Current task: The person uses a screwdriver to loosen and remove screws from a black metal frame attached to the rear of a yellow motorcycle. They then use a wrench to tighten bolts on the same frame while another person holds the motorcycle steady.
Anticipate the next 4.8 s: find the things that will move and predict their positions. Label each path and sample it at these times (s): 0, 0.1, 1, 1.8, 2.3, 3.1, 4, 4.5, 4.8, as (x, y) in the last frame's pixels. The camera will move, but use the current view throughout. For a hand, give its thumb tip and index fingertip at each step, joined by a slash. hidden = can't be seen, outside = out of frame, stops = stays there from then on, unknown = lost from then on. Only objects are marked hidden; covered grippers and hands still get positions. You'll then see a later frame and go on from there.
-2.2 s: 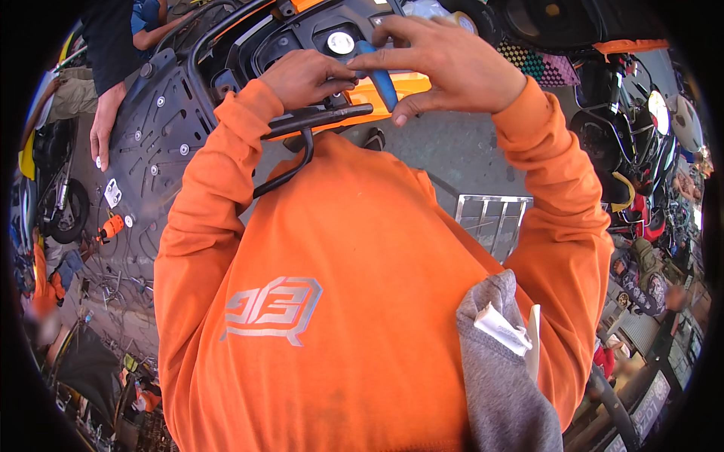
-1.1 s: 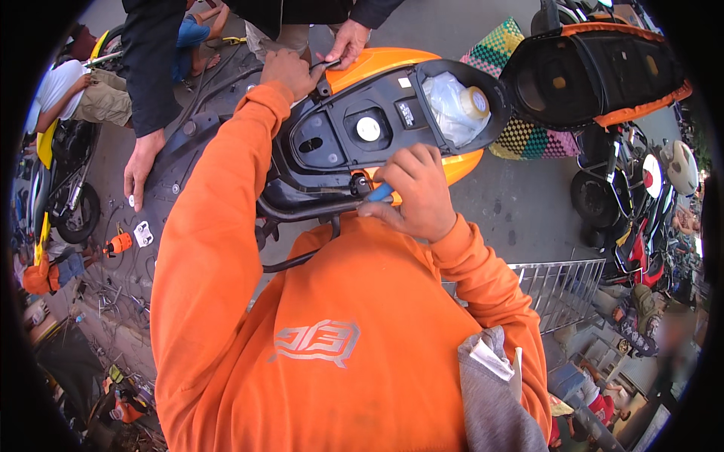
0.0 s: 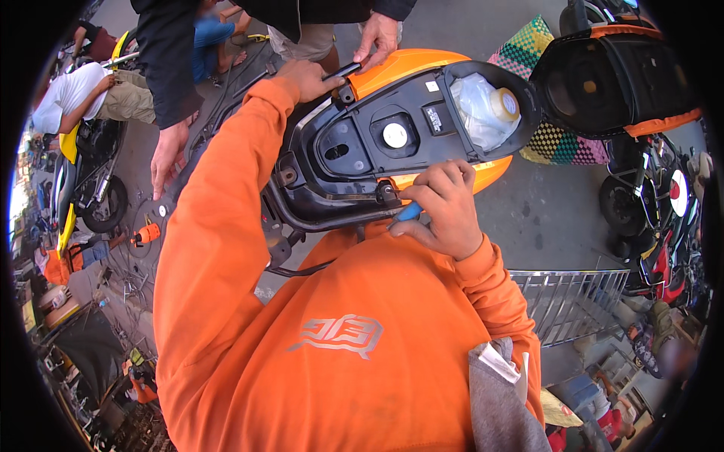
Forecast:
blue T-handle hex key: (408, 212) (406, 214) (410, 194) (393, 206) (391, 198) (400, 179) (393, 163) (429, 179) (425, 218)
black metal luggage rack: (269, 192) (272, 199) (264, 188) (269, 200) (263, 192) (266, 188) (261, 186) (254, 179) (254, 178)
left hand: (345, 82)/(319, 87) (344, 82)/(320, 87) (336, 96)/(306, 100) (334, 87)/(302, 83) (330, 89)/(300, 83) (330, 87)/(302, 80) (324, 102)/(311, 94) (312, 98)/(309, 83) (310, 96)/(308, 81)
right hand: (388, 233)/(405, 199) (388, 235)/(405, 203) (395, 258)/(408, 219) (397, 250)/(399, 219) (389, 249)/(398, 215) (406, 207)/(428, 158) (392, 209)/(422, 158) (402, 230)/(430, 159) (395, 225)/(404, 192)

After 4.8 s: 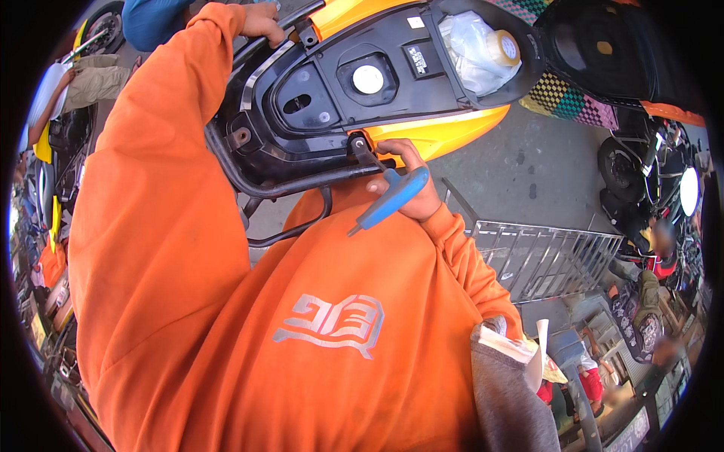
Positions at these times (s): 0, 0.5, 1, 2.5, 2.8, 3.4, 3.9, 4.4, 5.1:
blue T-handle hex key: (395, 197) (389, 196) (394, 197) (406, 185) stops
black metal luggage rack: (215, 141) (210, 151) (214, 144) (224, 168) (264, 189) (265, 186) (272, 176) (272, 183) (281, 189)
left hand: (268, 43)/(268, 26) (275, 48)/(268, 41) (271, 47)/(268, 38) (275, 56)/(266, 50) (272, 53)/(264, 48) (276, 54)/(268, 48) (275, 54)/(265, 50) (276, 55)/(267, 51) (279, 52)/(268, 44)
right hand: (370, 185)/(379, 146) (352, 158)/(358, 153) (354, 153)/(357, 148) outside/(283, 1) outside (280, 8)/(282, 14) (288, 5)/(287, 14) stops

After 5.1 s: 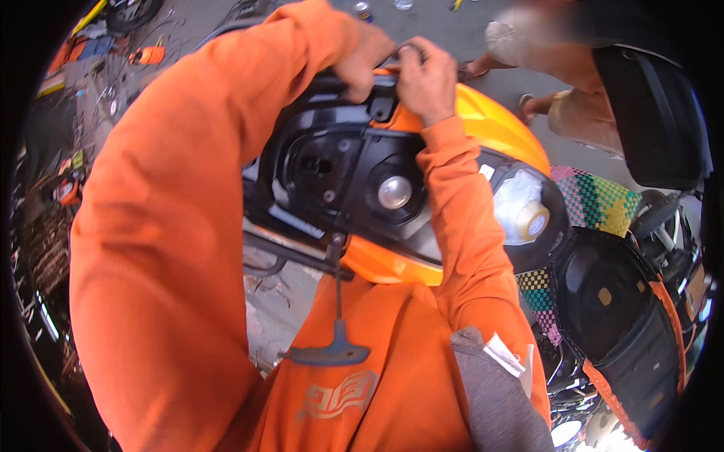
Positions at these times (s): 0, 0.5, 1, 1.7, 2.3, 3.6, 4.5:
black metal luggage rack: (249, 226) (237, 150) (228, 146) (228, 135) (247, 112) (180, 220) hidden
small metal bolt: hidden hidden hidden hidden hidden (238, 288) (153, 301)
left hand: (350, 93)/(350, 71) (243, 26)/(226, 13) (170, 224)/(194, 206) (165, 208)/(186, 191) (190, 221)/(192, 208) (217, 283)/(229, 279) (152, 303)/(149, 298)
right hand: (405, 47)/(398, 54) (418, 47)/(405, 52) (417, 45)/(406, 45) (412, 51)/(408, 49) (427, 40)/(433, 38) (244, 302)/(246, 290) (152, 303)/(153, 303)

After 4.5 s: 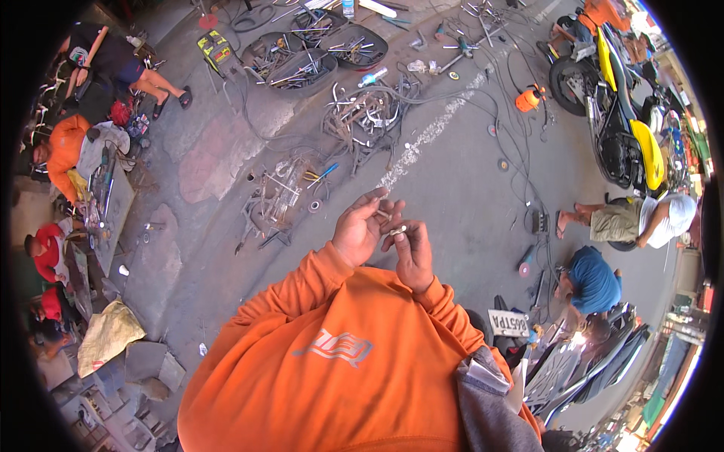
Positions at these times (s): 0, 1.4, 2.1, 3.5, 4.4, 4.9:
rusty T-handle socket wrench: hidden (302, 46) (302, 46) (300, 71) (303, 71) (299, 56)
left hand: (374, 200)/(385, 195) (305, 93)/(305, 97) (323, 118)/(322, 125) (327, 99)/(328, 106) (327, 105)/(327, 114) (328, 116)/(329, 123)
right hand: (398, 233)/(395, 231) (328, 80)/(329, 82) (345, 110)/(345, 112) (316, 84)/(317, 85) (317, 85)/(319, 86) (319, 70)/(318, 70)

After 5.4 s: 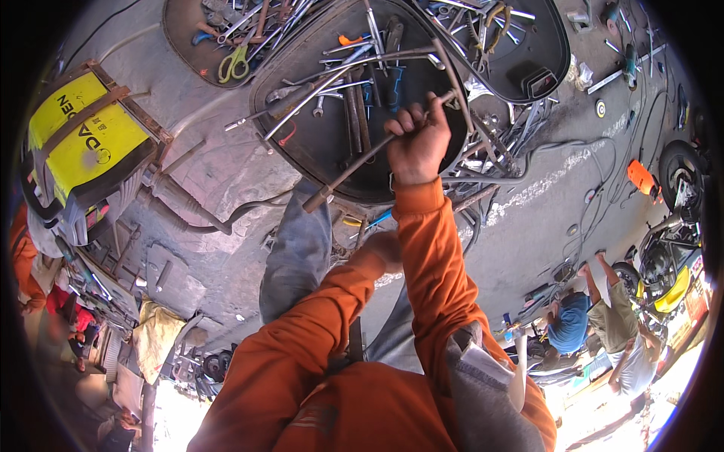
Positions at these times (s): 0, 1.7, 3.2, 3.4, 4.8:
rusty T-handle socket wrench: (387, 142) (520, 425) outside outside (449, 451)
left hand: (412, 253)/(404, 242) (360, 216)/(368, 222) (456, 429)/(452, 429) (458, 435)/(456, 433) (488, 428)/(490, 426)
right hand: (447, 102)/(435, 96) (481, 369)/(474, 358) outside outside (439, 439)/(436, 436)

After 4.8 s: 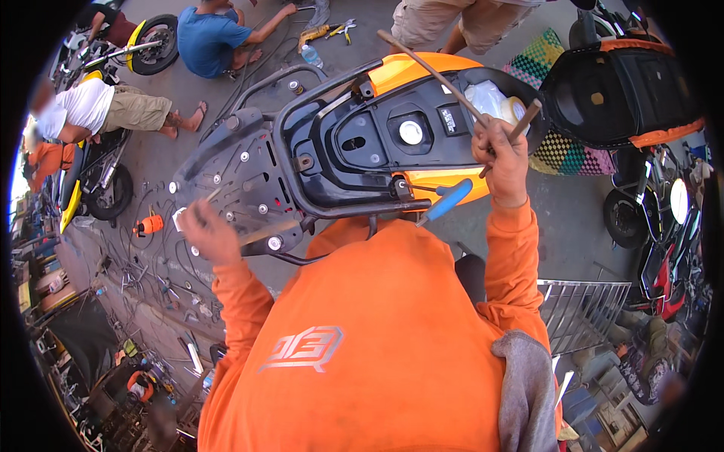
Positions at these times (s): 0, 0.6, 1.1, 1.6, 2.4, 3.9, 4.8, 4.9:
rusty T-handle socket wrench: (458, 96) (434, 92) (454, 111) (456, 125) (441, 165) (297, 116) (296, 126) (294, 131)
left hand: (214, 200)/(211, 201) (300, 160)/(299, 154) (302, 156)/(300, 152) (310, 160)/(301, 155) (308, 160)/(304, 156) stops
right hand: (494, 124)/(487, 147) (481, 125)/(493, 146) (494, 159)/(501, 181) (496, 180)/(498, 195) (499, 183)/(494, 171) (271, 59)/(290, 85) (272, 99)/(307, 82) (279, 104)/(306, 83)

